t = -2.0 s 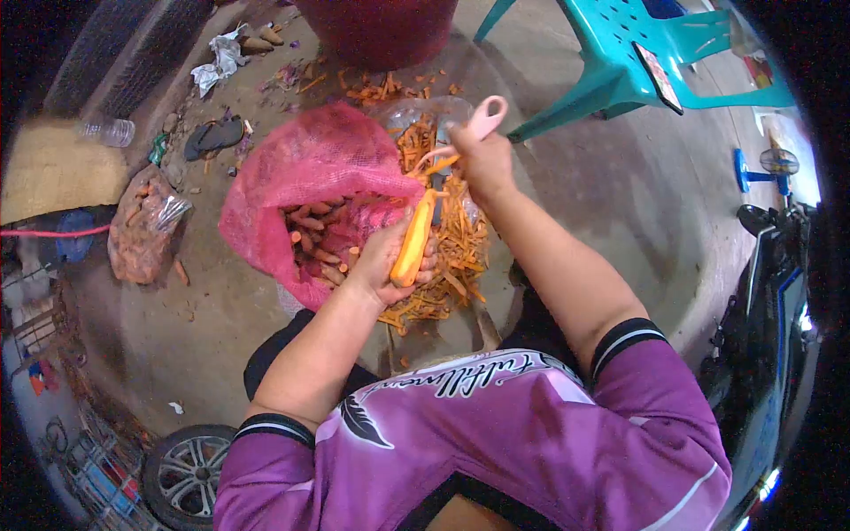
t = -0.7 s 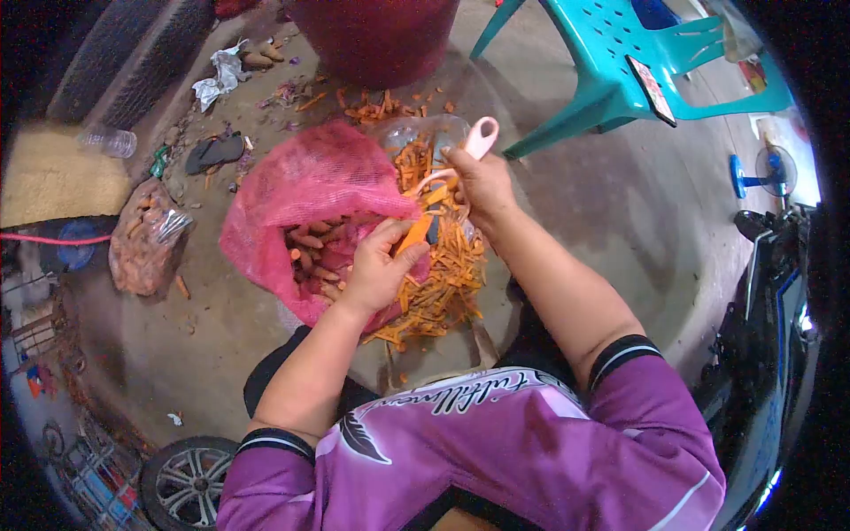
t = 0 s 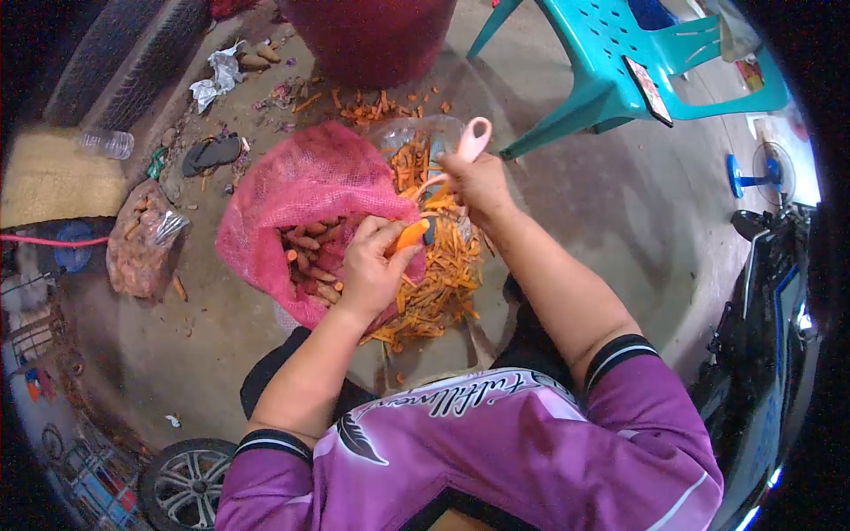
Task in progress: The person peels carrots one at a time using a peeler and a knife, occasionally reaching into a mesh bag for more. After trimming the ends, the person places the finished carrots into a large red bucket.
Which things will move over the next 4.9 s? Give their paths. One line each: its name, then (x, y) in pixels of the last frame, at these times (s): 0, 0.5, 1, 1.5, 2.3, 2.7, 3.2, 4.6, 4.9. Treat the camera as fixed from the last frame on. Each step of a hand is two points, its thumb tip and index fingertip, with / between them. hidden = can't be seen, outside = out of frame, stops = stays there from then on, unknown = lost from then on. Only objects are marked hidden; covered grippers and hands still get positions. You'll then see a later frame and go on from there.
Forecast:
pale pink vegetable peeler: (460, 162) (445, 175) (467, 162) (440, 168) (444, 166) (444, 168) (454, 159) (407, 209) (407, 209)
orange carrot: (408, 238) (409, 240) (406, 236) (418, 219) (405, 235) (407, 237) (411, 236) (349, 247) (366, 247)
large black-handled knife: (430, 230) (430, 230) (430, 230) (430, 230) (430, 230) (430, 230) (430, 230) (420, 192) (419, 187)
left hand: (416, 248)/(408, 227) (423, 253)/(418, 226) (413, 241)/(408, 221) (407, 245)/(400, 231) (420, 239)/(414, 223) (423, 243)/(417, 223) (429, 250)/(420, 232) (354, 252)/(354, 236) (375, 254)/(368, 233)
right hand: (439, 154)/(445, 164) (434, 153)/(438, 167) (447, 146)/(450, 161) (416, 167)/(427, 183) (424, 159)/(434, 171) (423, 158)/(435, 166) (424, 159)/(436, 168) (426, 204)/(441, 191) (434, 194)/(433, 193)

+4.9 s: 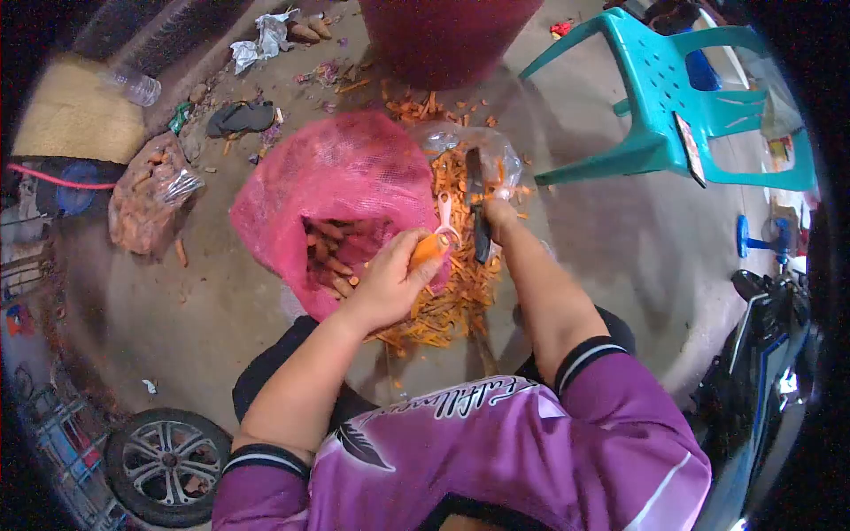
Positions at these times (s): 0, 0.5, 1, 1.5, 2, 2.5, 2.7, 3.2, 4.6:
orange carrot: (425, 252) (465, 283) (473, 293) (475, 309) (468, 250) (471, 259) hidden hidden hidden
large black-handled knife: (477, 199) (475, 207) (451, 218) (432, 264) (476, 182) (462, 192) (443, 218) (522, 191) (515, 181)
large red bucket: (444, 36) (444, 36) (444, 36) (444, 36) (444, 36) (444, 36) (444, 36) (444, 36) outside
left hand: (436, 262)/(427, 238) (490, 308)/(474, 278) (490, 320)/(484, 279) (487, 349)/(495, 307) (478, 267)/(464, 245) (469, 270)/(465, 253) (469, 276)/(472, 258) unknown
right hand: (477, 207)/(475, 206) (491, 308)/(503, 251) (490, 321)/(503, 256) (487, 327)/(494, 273) (496, 245)/(497, 245) (479, 273)/(507, 238) (476, 279)/(498, 246) (523, 214)/(526, 232) (530, 179)/(518, 194)

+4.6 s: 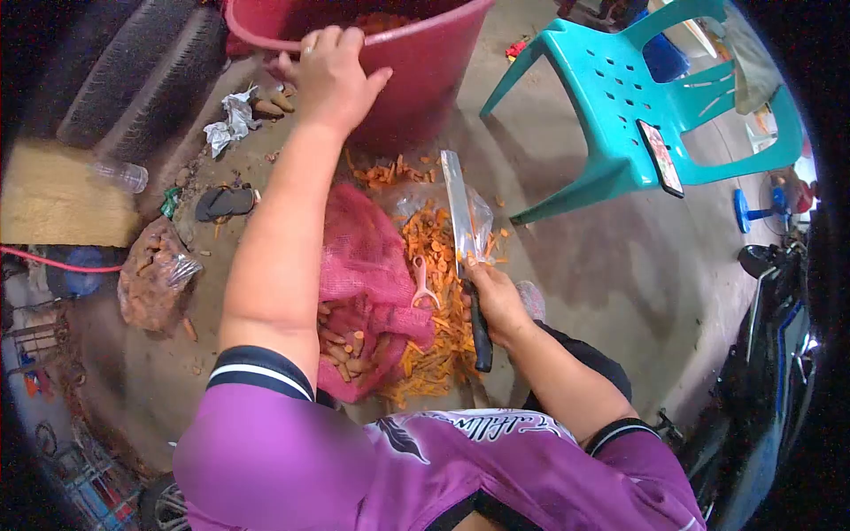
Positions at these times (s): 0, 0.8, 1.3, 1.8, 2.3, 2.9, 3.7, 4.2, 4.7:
pale pink vegetable peeler: (422, 283) (422, 283) (422, 283) (422, 283) (422, 283) (420, 273) (467, 294) (413, 326) (405, 312)
orange carrot: hidden hidden hidden hidden hidden hidden (397, 370) (389, 333) (394, 347)
large black-handled knife: (466, 252) (459, 258) (454, 269) (448, 270) (457, 262) (446, 263) stops
large red bucket: (388, 64) (391, 83) (372, 116) stops
left hand: (384, 68)/(360, 40) (380, 65)/(354, 28) (335, 338)/(333, 341) (310, 291)/(311, 298) (285, 297)/(284, 298) (313, 319)/(311, 312) (379, 379)/(395, 367) (376, 327)/(403, 325) (378, 326)/(412, 331)
right hand: (468, 261)/(461, 275) (457, 268)/(454, 283) (443, 281)/(442, 294) (431, 279)/(432, 291) (438, 271)/(453, 272) (416, 283)/(429, 277) (459, 278)/(464, 275) (397, 317)/(401, 318) (390, 310)/(396, 313)

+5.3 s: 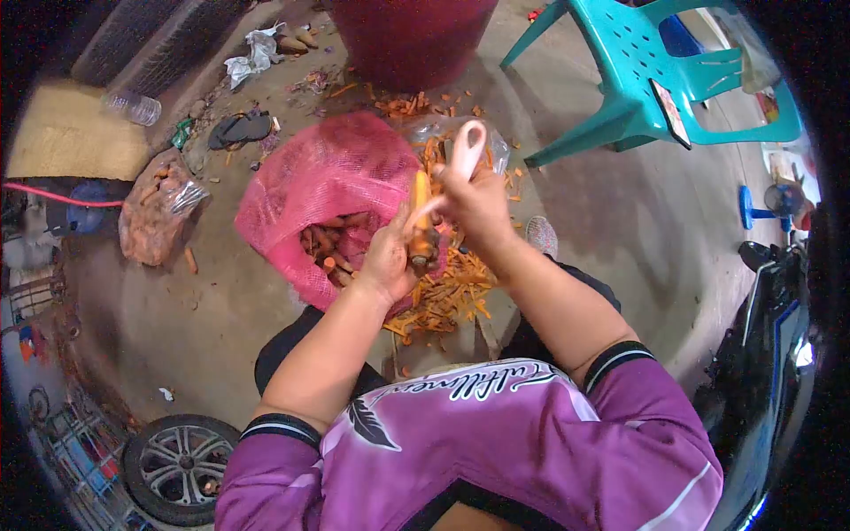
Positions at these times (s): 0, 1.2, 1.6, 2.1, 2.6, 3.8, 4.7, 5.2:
pale pink vegetable peeler: (456, 173) (502, 142) (442, 195) (438, 199) (443, 197) (441, 202) (473, 169) (482, 159)
orange carrot: (421, 220) (448, 241) (424, 230) (421, 230) (420, 230) (421, 234) (420, 241) (427, 240)
left hand: (405, 203)/(433, 211) (430, 223)/(454, 236) (412, 207)/(443, 216) (413, 209)/(434, 217) (412, 208)/(434, 214) (412, 209)/(438, 215) (411, 217)/(434, 221) (415, 219)/(438, 229)
right hand: (440, 166)/(441, 179) (490, 131)/(489, 141) (435, 182)/(438, 195) (430, 192)/(433, 203) (436, 187)/(439, 198) (432, 199)/(435, 204) (462, 162)/(464, 174) (469, 150)/(470, 161)

